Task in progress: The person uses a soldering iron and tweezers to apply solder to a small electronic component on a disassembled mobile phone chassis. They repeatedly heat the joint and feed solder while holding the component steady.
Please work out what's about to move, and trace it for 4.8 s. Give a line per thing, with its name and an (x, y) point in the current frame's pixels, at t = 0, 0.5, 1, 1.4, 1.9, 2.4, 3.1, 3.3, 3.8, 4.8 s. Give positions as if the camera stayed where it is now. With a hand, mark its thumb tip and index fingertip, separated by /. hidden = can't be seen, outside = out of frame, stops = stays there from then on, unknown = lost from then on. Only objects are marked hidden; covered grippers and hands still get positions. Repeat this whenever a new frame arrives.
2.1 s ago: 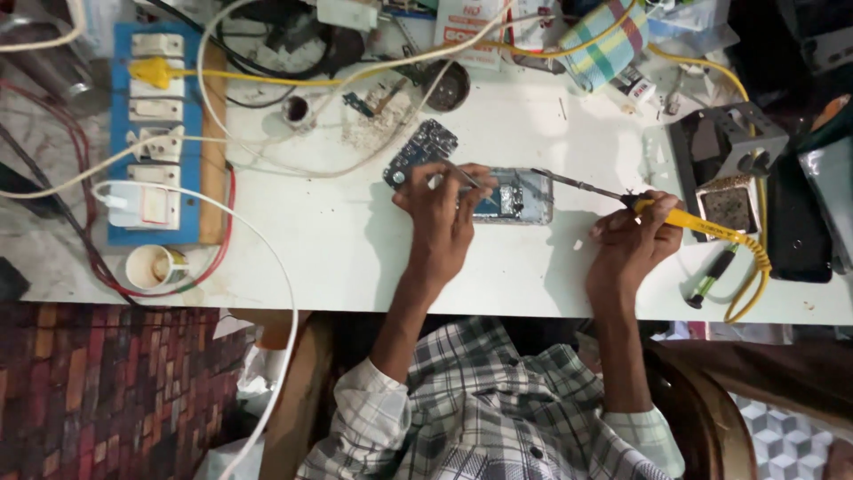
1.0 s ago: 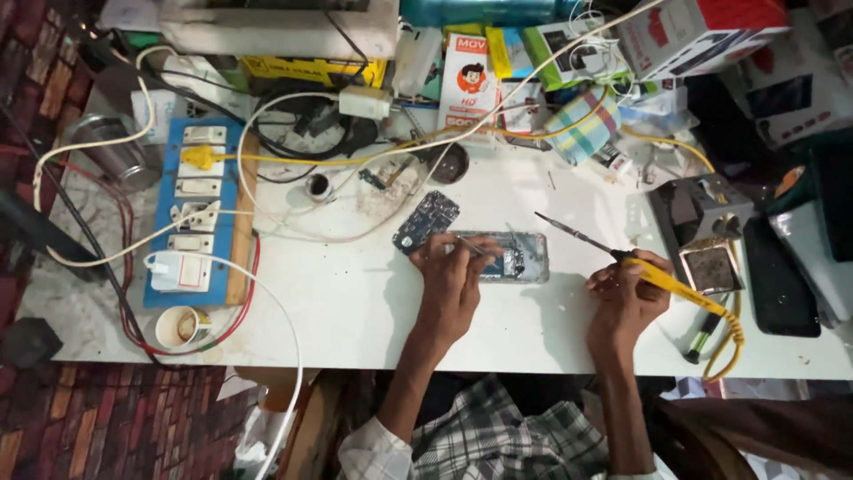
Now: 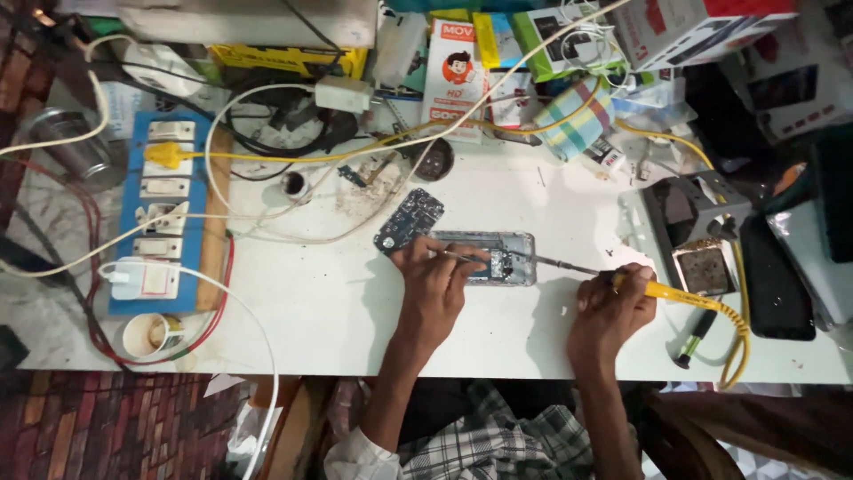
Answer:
yellow soldering iron: (632, 283) (644, 277) (633, 283) (639, 296) (621, 287) (623, 290) (625, 293) stops
metal tweezers: (457, 256) (469, 254) (468, 263) (468, 262) (464, 263) (462, 266) (459, 268) (459, 269) stops
left hand: (475, 264)/(483, 264) (486, 262)/(490, 263) (485, 268)/(490, 274) (483, 267)/(488, 275) (476, 266)/(484, 271) (476, 269)/(481, 278) (474, 275)/(479, 281) (470, 274)/(477, 286) (469, 275)/(479, 282) (474, 279)/(483, 282)
right hand: (649, 271)/(621, 278) (658, 266)/(632, 267) (636, 270)/(622, 278) (650, 277)/(627, 290) (629, 268)/(609, 288) (635, 273)/(612, 286) (637, 276)/(613, 291) (633, 277)/(611, 293) (631, 278)/(612, 296) (637, 280)/(617, 298)

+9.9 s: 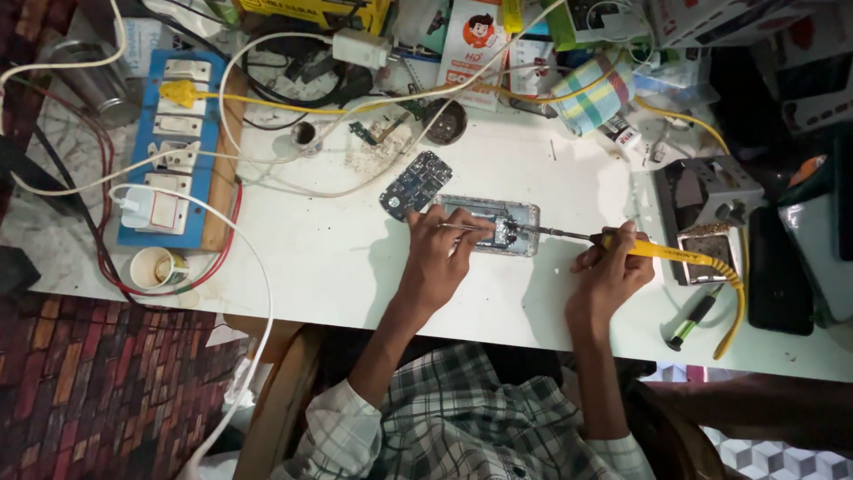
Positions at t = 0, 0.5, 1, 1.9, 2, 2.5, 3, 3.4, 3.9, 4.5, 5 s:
yellow soldering iron: (622, 244) (625, 246) (643, 255) (645, 254) (642, 254) (632, 251) (635, 257) (635, 259) (637, 265) (640, 263) (645, 261)
metal tweezers: (464, 227) (474, 228) (467, 221) (468, 199) (473, 203) (476, 207) (477, 211) (475, 214) (477, 226) (487, 235) (454, 198)
disassembled phone chassis: (486, 225) (493, 227) (502, 230) (501, 232) (501, 232) (501, 232) (501, 232) (501, 232) (500, 240) (499, 229) (500, 227)
left hand: (480, 232)/(489, 234) (494, 235)/(498, 231) (489, 227)/(489, 224) (494, 215)/(497, 211) (498, 219)/(497, 216) (497, 222)/(499, 220) (494, 224)/(498, 226) (491, 226)/(496, 234) (497, 237)/(501, 233) (506, 255)/(507, 246) (484, 213)/(483, 209)
right hand: (635, 228)/(611, 242) (641, 229)/(616, 239) (660, 240)/(634, 250) (664, 242)/(639, 250) (659, 240)/(636, 250) (645, 236)/(627, 250) (646, 241)/(634, 256) (647, 243)/(638, 255) (653, 246)/(642, 257) (655, 247)/(638, 261) (663, 249)/(637, 262)

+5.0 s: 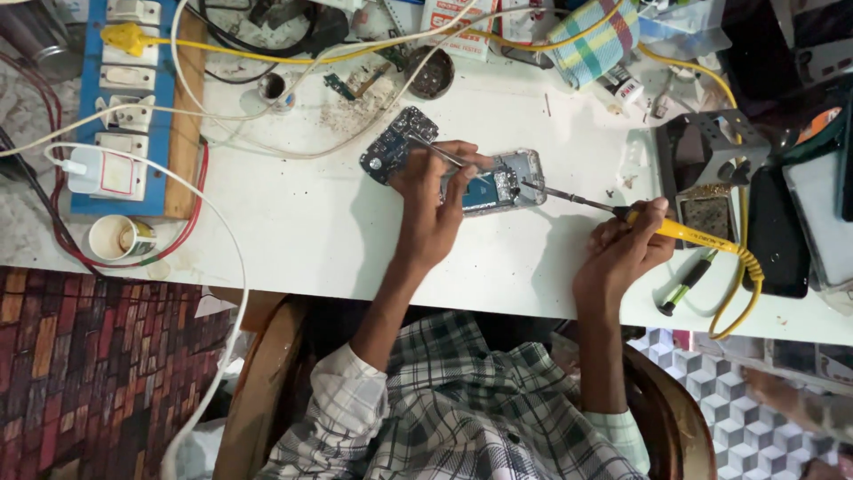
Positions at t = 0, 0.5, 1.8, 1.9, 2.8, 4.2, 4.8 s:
metal tweezers: (437, 151) (453, 143) (460, 141) (458, 142) (446, 153) (463, 154) (466, 154)
left hand: (471, 167)/(470, 163) (463, 159)/(477, 150) (475, 148)/(480, 147) (476, 149)/(481, 150) (472, 162)/(479, 155) (467, 158)/(486, 162) (477, 158)/(490, 156)

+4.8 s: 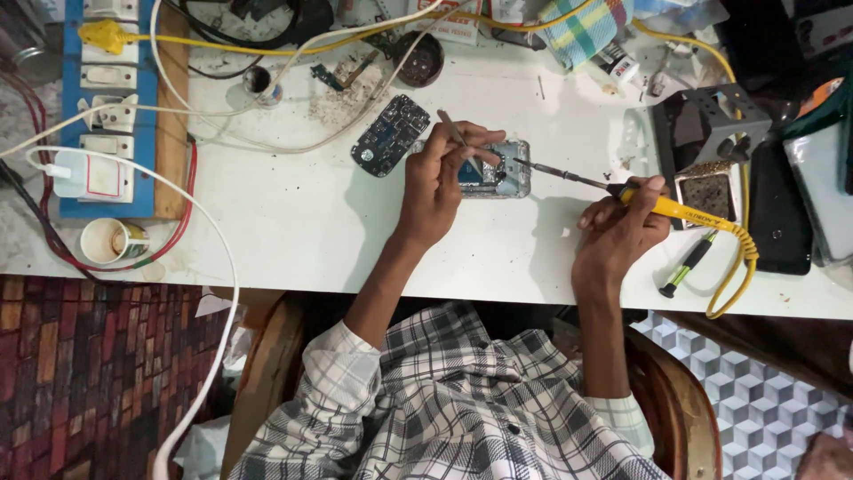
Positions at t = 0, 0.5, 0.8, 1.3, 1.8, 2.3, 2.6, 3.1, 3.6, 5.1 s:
yellow soldering iron: (638, 199) (633, 197) (633, 198) (631, 199) (634, 204) (629, 190) (618, 190) (615, 190) (615, 191) (622, 203)
metal tweezers: (457, 136) (462, 136) (464, 137) (472, 141) (477, 155) (471, 162) (467, 159) (467, 159) (470, 163) (472, 168)
left hand: (468, 140)/(482, 137) (469, 139)/(486, 137) (469, 141)/(485, 139) (479, 147)/(494, 149) (481, 159)/(495, 165) (473, 166)/(496, 168) (472, 162)/(490, 161) (466, 169)/(489, 163) (472, 169)/(492, 171) (479, 174)/(492, 181)
right hand: (663, 183)/(631, 191) (652, 181)/(622, 189) (652, 182)/(624, 192) (651, 183)/(624, 193) (654, 188)/(624, 195) (653, 173)/(622, 184) (635, 170)/(609, 185) (630, 169)/(607, 188) (633, 172)/(609, 190) (635, 181)/(615, 204)

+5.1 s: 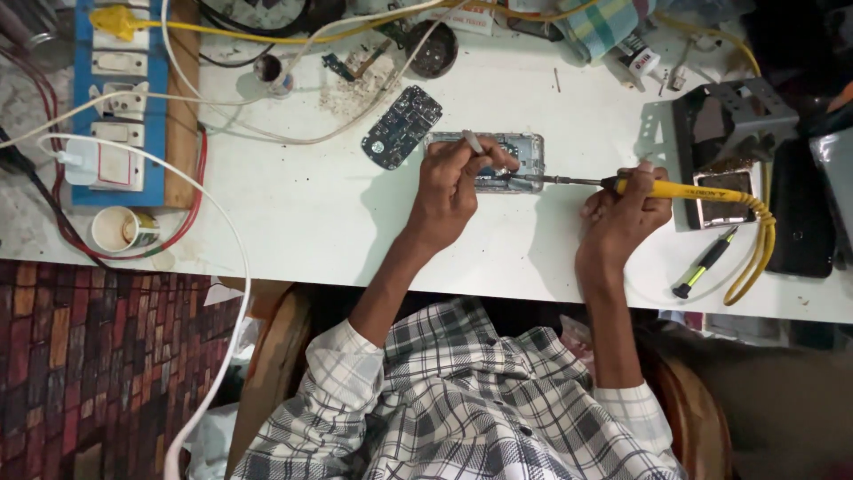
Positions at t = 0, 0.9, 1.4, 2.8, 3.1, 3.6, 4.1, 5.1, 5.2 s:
yellow soldering iron: (634, 187) (635, 176) (631, 175) (631, 169) (627, 169) (627, 164) (628, 169) stops
metal tweezers: (476, 145) (471, 143) (470, 139) (470, 134) (467, 136) (468, 133) (467, 133) (455, 122) (449, 116)
left hand: (484, 153)/(497, 160) (466, 161)/(492, 157) (466, 152)/(490, 151) (463, 150)/(481, 151) (461, 151)/(487, 139) (464, 154)/(489, 137) (463, 155)/(489, 138) (466, 130)/(487, 130) (462, 121)/(482, 116)
right hand: (649, 163)/(627, 188) (647, 154)/(618, 171) (642, 151)/(618, 174) (644, 145)/(619, 168) (641, 143)/(616, 161) (640, 142)/(611, 156) (640, 148)/(614, 167) stops

